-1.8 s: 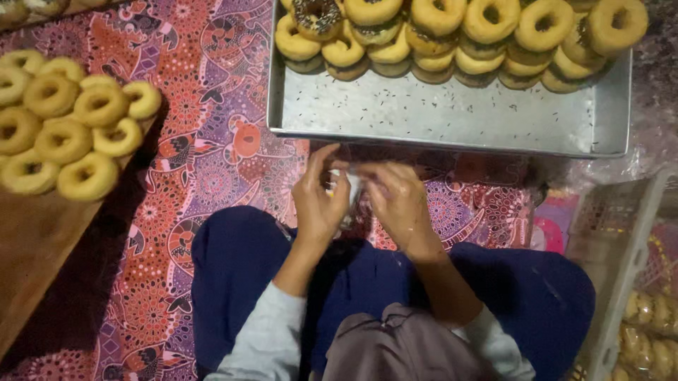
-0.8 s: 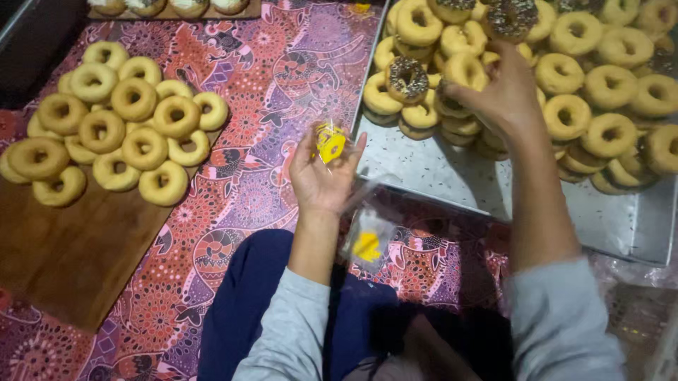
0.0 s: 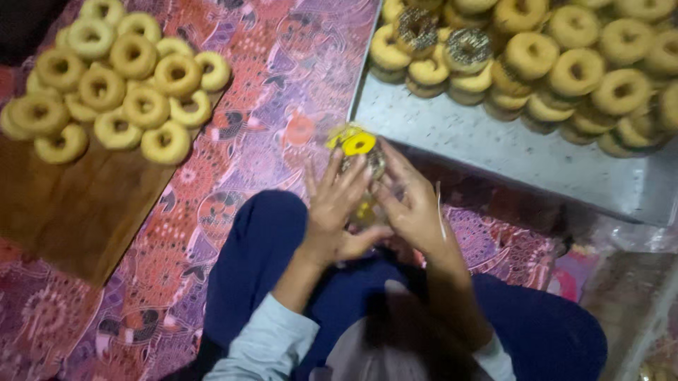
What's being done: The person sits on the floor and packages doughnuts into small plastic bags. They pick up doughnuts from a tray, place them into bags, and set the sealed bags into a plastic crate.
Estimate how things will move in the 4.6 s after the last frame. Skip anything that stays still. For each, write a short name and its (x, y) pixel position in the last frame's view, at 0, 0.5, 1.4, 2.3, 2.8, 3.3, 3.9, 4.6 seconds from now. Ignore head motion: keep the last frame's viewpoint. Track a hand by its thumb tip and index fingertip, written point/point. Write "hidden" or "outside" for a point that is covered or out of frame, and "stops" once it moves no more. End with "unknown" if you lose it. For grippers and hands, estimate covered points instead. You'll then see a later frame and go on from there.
clear bag with yellow logo: (357, 151) (294, 252) (314, 207) (430, 222) (428, 250) stops
chocolate sprinkle doughnut: (360, 161) (290, 262) (313, 209) (429, 224) (428, 250) stops
clear bag with yellow logo: hidden hidden hidden (391, 194) (399, 221) (291, 146) (288, 147) (270, 249)
chocolate sprinkle doughnut: (416, 29) (416, 29) (416, 29) (416, 29) (416, 29) (416, 29) (296, 160) hidden
left hand: (393, 223)/(369, 170) (282, 230)/(286, 221) (292, 215)/(290, 213) (391, 186)/(392, 183) (436, 208)/(437, 196) (311, 138)/(308, 135) (297, 154)/(305, 129) (297, 254)/(301, 248)
right hand: (377, 180)/(379, 135) (302, 246)/(300, 235) (339, 202)/(334, 198) (431, 189)/(443, 188) (451, 220)/(451, 207) (416, 91)/(444, 71) (347, 191)/(359, 150) (350, 236)/(351, 222)

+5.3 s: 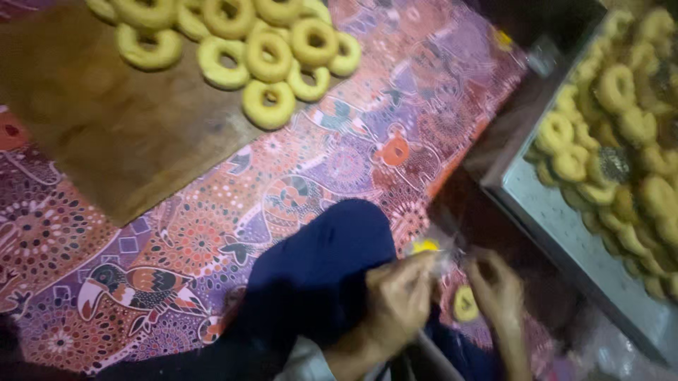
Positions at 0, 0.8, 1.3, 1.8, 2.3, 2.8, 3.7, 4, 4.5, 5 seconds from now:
clear bag with yellow logo: (447, 265) (419, 250) (419, 250) (464, 262) (482, 286) stops
chocolate sprinkle doughnut: hidden (428, 243) (432, 248) (466, 262) (484, 286) stops
clear bag with yellow logo: hidden hidden hidden (434, 230) (463, 245) (504, 255) (433, 150) (467, 170) (469, 190) (406, 254)
chocolate sprinkle doughnut: (555, 132) (555, 132) (555, 132) (555, 132) (555, 132) (555, 132) (571, 200) (477, 193) (479, 196) (408, 264)
left hand: (426, 265)/(436, 252) (403, 259)/(397, 233) (390, 238)/(376, 251) (443, 213)/(447, 207) (472, 244)/(472, 232) (488, 239)/(496, 233) (426, 132)/(430, 128) (448, 148)/(458, 142) (472, 254)/(481, 229) (393, 234)/(396, 233)
right hand: (465, 269)/(468, 250) (426, 243)/(417, 248) (420, 259)/(423, 264) (470, 252)/(463, 251) (468, 232)/(461, 227) (500, 250)/(509, 232) (569, 208)/(571, 173) (469, 214)/(497, 184) (465, 221)/(483, 192) (409, 267)/(406, 261)

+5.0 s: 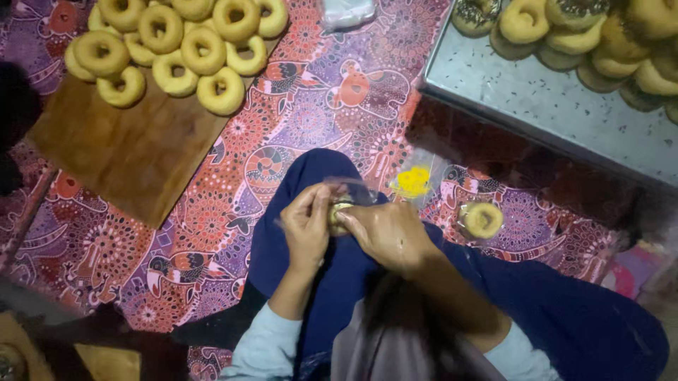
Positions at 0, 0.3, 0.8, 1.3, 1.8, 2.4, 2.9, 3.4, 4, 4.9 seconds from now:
clear bag with yellow logo: (345, 206) (348, 213) (355, 211) (361, 189) (484, 210) (628, 254) hidden hidden hidden hidden
chocolate sprinkle doughnut: (341, 216) (347, 217) (357, 218) (375, 184) (496, 208) (648, 249) hidden hidden hidden hidden
pack of plastic bags: (347, 12) (347, 12) (347, 12) (347, 12) (347, 12) (347, 12) outside outside (376, 110) (342, 219)
left hand: (325, 191)/(338, 188) (342, 196)/(345, 188) (327, 181)/(328, 169) (345, 184)/(341, 193) (478, 198)/(462, 198) (497, 203)/(494, 192) outside outside/(340, 4) (348, 96)/(345, 114) (344, 264)/(338, 258)
right hand: (347, 218)/(344, 213) (348, 195)/(339, 170) (377, 195)/(363, 190) (381, 190)/(384, 192) (503, 205)/(510, 196) (568, 231)/(590, 210) (604, 268)/(625, 262) unknown

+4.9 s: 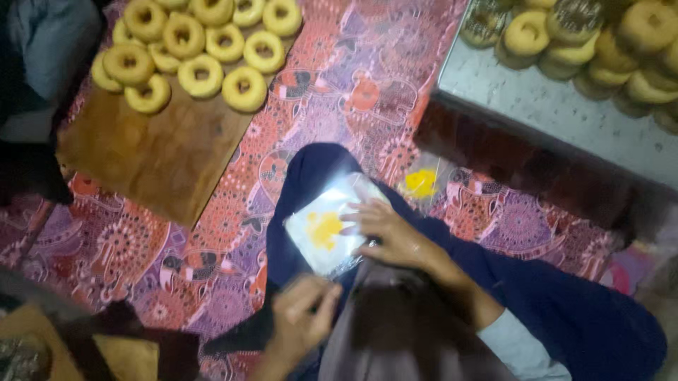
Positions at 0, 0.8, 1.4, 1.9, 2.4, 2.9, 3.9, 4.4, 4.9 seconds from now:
pack of plastic bags: (334, 225) (354, 235) (340, 237) (328, 228) (309, 202) (250, 185) (236, 196) stops
stack of loose plastic bags: hidden hidden hidden hidden (383, 198) (422, 176) stops
clear bag with yellow logo: hidden hidden hidden hidden hidden hidden (436, 183) (447, 173) (449, 166)
metal tray of doughnuts: (572, 69) (572, 69) (572, 69) (572, 69) (572, 69) (572, 69) (572, 69) (572, 69) (613, 69)
left hand: (340, 273)/(334, 267) (318, 237)/(310, 228) (328, 244)/(320, 235) (293, 227)/(315, 218) (294, 206)/(290, 185) (280, 164)/(254, 142) (433, 164)/(442, 155) (440, 149)/(445, 137) (441, 125)/(445, 118)
right hand: (359, 249)/(344, 224) (374, 245)/(375, 229) (356, 243)/(363, 225) (354, 230)/(354, 225) (411, 191)/(411, 182) (429, 173)/(436, 168) (443, 178)/(451, 178) (527, 181)/(566, 163) (610, 205)/(628, 204)

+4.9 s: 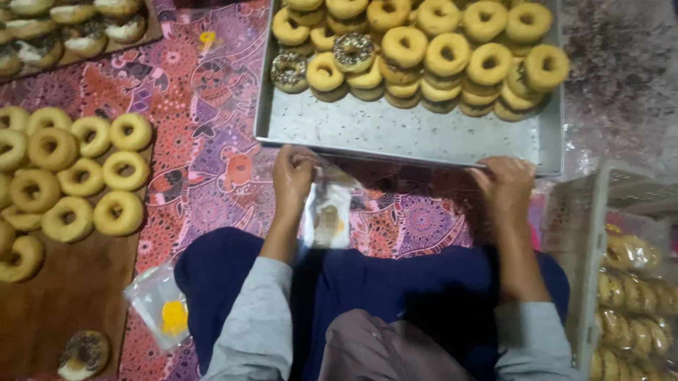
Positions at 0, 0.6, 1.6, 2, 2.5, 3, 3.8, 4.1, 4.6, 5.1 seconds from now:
clear bag with yellow logo: (331, 196) (341, 140) (309, 158) (299, 169) (256, 273) (251, 302) (248, 276) (272, 256) (384, 218) (387, 229)
chocolate sprinkle doughnut: (405, 47) (405, 47) (325, 175) (308, 175) (253, 287) (247, 310) (245, 281) (271, 255) (384, 218) (387, 229)
left hand: (306, 165)/(306, 158) (336, 178)/(304, 150) (261, 141)/(284, 119) (342, 215)/(314, 194) (233, 286)/(235, 277) (234, 292)/(235, 282) (211, 288)/(221, 286) (251, 266)/(249, 277) (335, 191)/(337, 180) (346, 196)/(343, 189)
right hand: (468, 172)/(479, 166) (356, 181)/(354, 150) (328, 205)/(348, 162) (329, 197)/(333, 158) (269, 270)/(263, 258) (240, 287)/(225, 274) (262, 261)/(261, 260) (299, 248)/(299, 246) (388, 191)/(393, 184) (361, 180)/(367, 174)

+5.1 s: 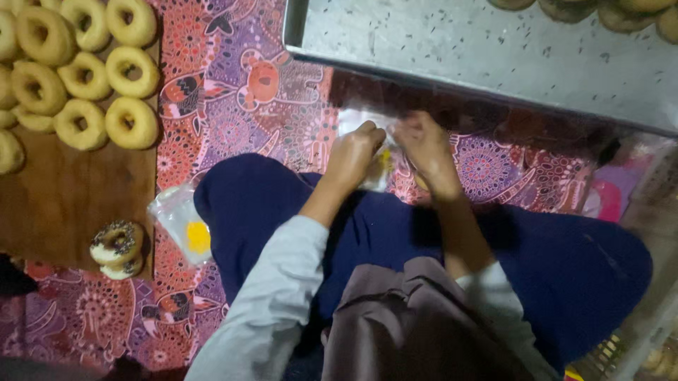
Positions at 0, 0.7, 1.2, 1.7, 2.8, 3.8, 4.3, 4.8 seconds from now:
clear bag with yellow logo: (376, 151) (363, 168) (286, 134) (281, 134) (264, 282) (267, 245) (359, 198) (421, 190)
chocolate sprinkle doughnut: outside outside outside (289, 182) (235, 335) (244, 280) (352, 208) (420, 195)
left hand: (378, 150)/(375, 141) (356, 206)/(345, 191) (246, 126)/(262, 119) (241, 142)/(259, 102) (249, 266)/(253, 258) (239, 265)/(247, 263) (333, 212)/(326, 215) (373, 158)/(374, 151)
right hand: (399, 132)/(408, 125) (368, 197)/(370, 162) outside (316, 190)/(327, 144) (267, 286)/(262, 278) (294, 231)/(287, 227) (367, 190)/(369, 174) (419, 150)/(433, 134)

